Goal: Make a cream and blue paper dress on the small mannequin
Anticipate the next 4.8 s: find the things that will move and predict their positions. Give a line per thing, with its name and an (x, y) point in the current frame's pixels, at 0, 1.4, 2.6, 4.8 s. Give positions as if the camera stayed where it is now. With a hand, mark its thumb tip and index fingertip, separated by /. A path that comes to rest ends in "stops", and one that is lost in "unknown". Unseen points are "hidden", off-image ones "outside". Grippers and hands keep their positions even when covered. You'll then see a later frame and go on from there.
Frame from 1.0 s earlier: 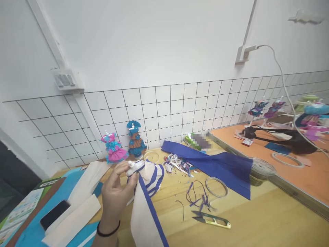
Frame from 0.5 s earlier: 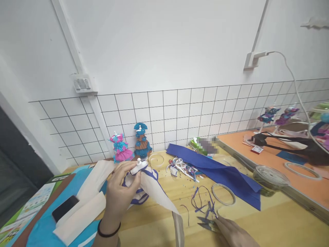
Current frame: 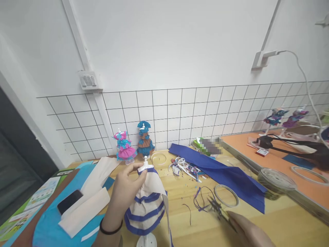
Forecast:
small mannequin with cream and blue paper dress: (145, 199) (147, 183) (142, 185) (142, 185)
yellow and black thread snips: (221, 211) (213, 200) (211, 196) hidden
tangle of thin blue paper trimmings: (205, 200) (205, 200) (210, 210) (192, 181)
cream paper strip with blue edge: (166, 204) (169, 206) (168, 185) (168, 185)
left hand: (145, 170)/(144, 166) (145, 167)/(141, 161) (220, 211)/(217, 217) (190, 171)/(182, 156)
right hand: (232, 224)/(224, 216) (215, 195)/(219, 209) (217, 196)/(220, 211) unknown

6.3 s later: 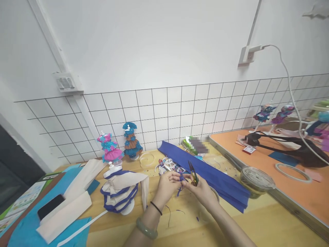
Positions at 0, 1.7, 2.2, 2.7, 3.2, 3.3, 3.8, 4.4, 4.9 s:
small mannequin with cream and blue paper dress: (119, 190) (119, 190) (119, 190) (119, 190) (119, 190) (121, 191) (123, 196) (130, 211) (127, 203)
yellow and black thread snips: (194, 175) (197, 176) (187, 181) (185, 174) (182, 170) (183, 167) (154, 206) (163, 198) (166, 205)
tangle of thin blue paper trimmings: (181, 183) (170, 186) (159, 197) (153, 210) (145, 214) stops
cream paper strip with blue edge: (144, 189) (144, 189) (144, 189) (144, 189) (144, 189) (143, 213) (144, 224) (149, 189) (142, 225)
left hand: (183, 184)/(181, 177) (171, 180)/(176, 181) (178, 189)/(173, 176) (157, 205)/(158, 220) (113, 179)/(103, 162) (113, 177)/(104, 161) (115, 168)/(107, 155) (122, 176)/(120, 160) (121, 184)/(112, 162)
right hand: (182, 180)/(187, 181) (187, 179)/(197, 187) (178, 186)/(179, 184) (178, 179)/(179, 180) (177, 172)/(176, 170) (177, 170)/(177, 168) (153, 191)/(149, 210) (163, 189)/(158, 207) (168, 197)/(160, 218)

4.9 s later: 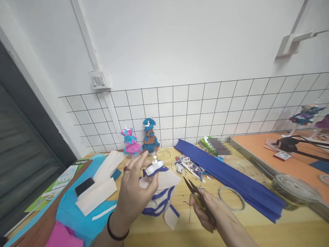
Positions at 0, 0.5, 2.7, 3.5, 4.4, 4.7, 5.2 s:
small mannequin with cream and blue paper dress: (157, 191) (167, 195) (160, 161) (167, 156) (168, 153) stops
yellow and black thread snips: (198, 198) (188, 181) (190, 180) (187, 194) (189, 190) stops
cream paper strip with blue edge: (171, 213) (171, 208) (154, 176) (158, 174) (161, 174) stops
left hand: (153, 173)/(147, 151) (167, 188)/(177, 177) (175, 177)/(176, 178) (183, 176)/(183, 174) (186, 179)/(189, 178) stops
right hand: (201, 189)/(190, 209) (178, 187)/(177, 189) (189, 184)/(185, 186) (186, 185)/(185, 198) (188, 183)/(185, 195) (189, 182)/(185, 196) (189, 182)/(189, 200)

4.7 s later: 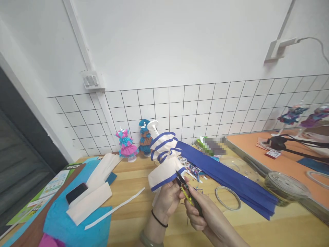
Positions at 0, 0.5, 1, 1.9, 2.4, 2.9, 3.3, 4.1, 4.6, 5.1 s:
yellow and black thread snips: (187, 191) (187, 190) (187, 190) (186, 191) (185, 196) (195, 202) (198, 189) (190, 180) stops
cream paper strip with blue edge: (159, 177) (159, 177) (160, 177) (160, 177) (160, 181) (159, 181) (162, 180) (164, 185) stops
left hand: (183, 182)/(187, 180) (184, 181)/(187, 181) (184, 182)/(188, 182) (185, 183)/(189, 182) (184, 180)/(189, 181) (181, 179)/(183, 179) (185, 178)/(185, 173) (191, 183)/(189, 173) stops
right hand: (187, 184)/(183, 199) (187, 184)/(188, 203) (188, 183)/(186, 201) (187, 186)/(186, 204) (187, 188)/(182, 205) (196, 197)/(187, 211) (200, 198)/(198, 180) (195, 192)/(190, 175) stops

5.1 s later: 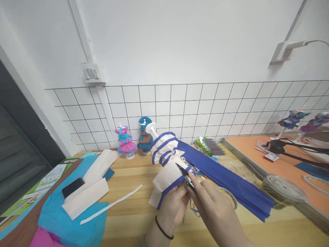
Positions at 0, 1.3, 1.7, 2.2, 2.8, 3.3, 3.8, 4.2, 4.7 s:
small mannequin with cream and blue paper dress: (167, 153) (167, 154) (167, 153) (167, 153) (167, 154) (157, 150) (162, 157) (167, 160) (163, 184)
yellow and black thread snips: (189, 178) (186, 176) (186, 176) (185, 178) (180, 184) (204, 201) (210, 224) (215, 246) (215, 246)
cream paper strip with blue edge: (162, 184) (161, 184) (162, 184) (162, 184) (161, 187) outside stops
left hand: (189, 182)/(187, 172) (191, 183)/(189, 175) (191, 183)/(192, 178) (191, 184)/(191, 177) (182, 179)/(188, 177) (175, 172)/(175, 166) (182, 176)/(182, 173) (187, 181)/(192, 179) (216, 215)/(217, 201)
right hand: (194, 192)/(189, 175) (197, 191)/(186, 173) (195, 190)/(187, 173) (191, 191)/(187, 172) (190, 196)/(183, 179) (212, 219)/(206, 196) unknown

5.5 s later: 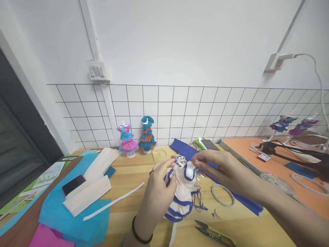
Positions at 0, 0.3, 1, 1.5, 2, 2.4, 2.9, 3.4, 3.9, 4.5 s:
small mannequin with cream and blue paper dress: (181, 193) (184, 194) (187, 196) (186, 196) (187, 199) (184, 198) (183, 198) (184, 196) (184, 186) (179, 178)
left hand: (173, 177)/(177, 160) (175, 176)/(187, 175) (177, 176)/(185, 175) (177, 176)/(185, 175) (173, 181)/(186, 185) (179, 179)/(177, 165) (190, 183)/(186, 164) (190, 184)/(185, 166) (186, 185)/(182, 162) (168, 165)/(172, 161)
right hand: (198, 162)/(194, 167) (199, 155)/(197, 161) (199, 153)/(200, 161) (196, 153)/(197, 160) (194, 154)/(194, 162) (193, 154)/(192, 163) (190, 158)/(188, 167) (187, 158)/(187, 165) (184, 153)/(186, 159) (177, 139)/(178, 145)

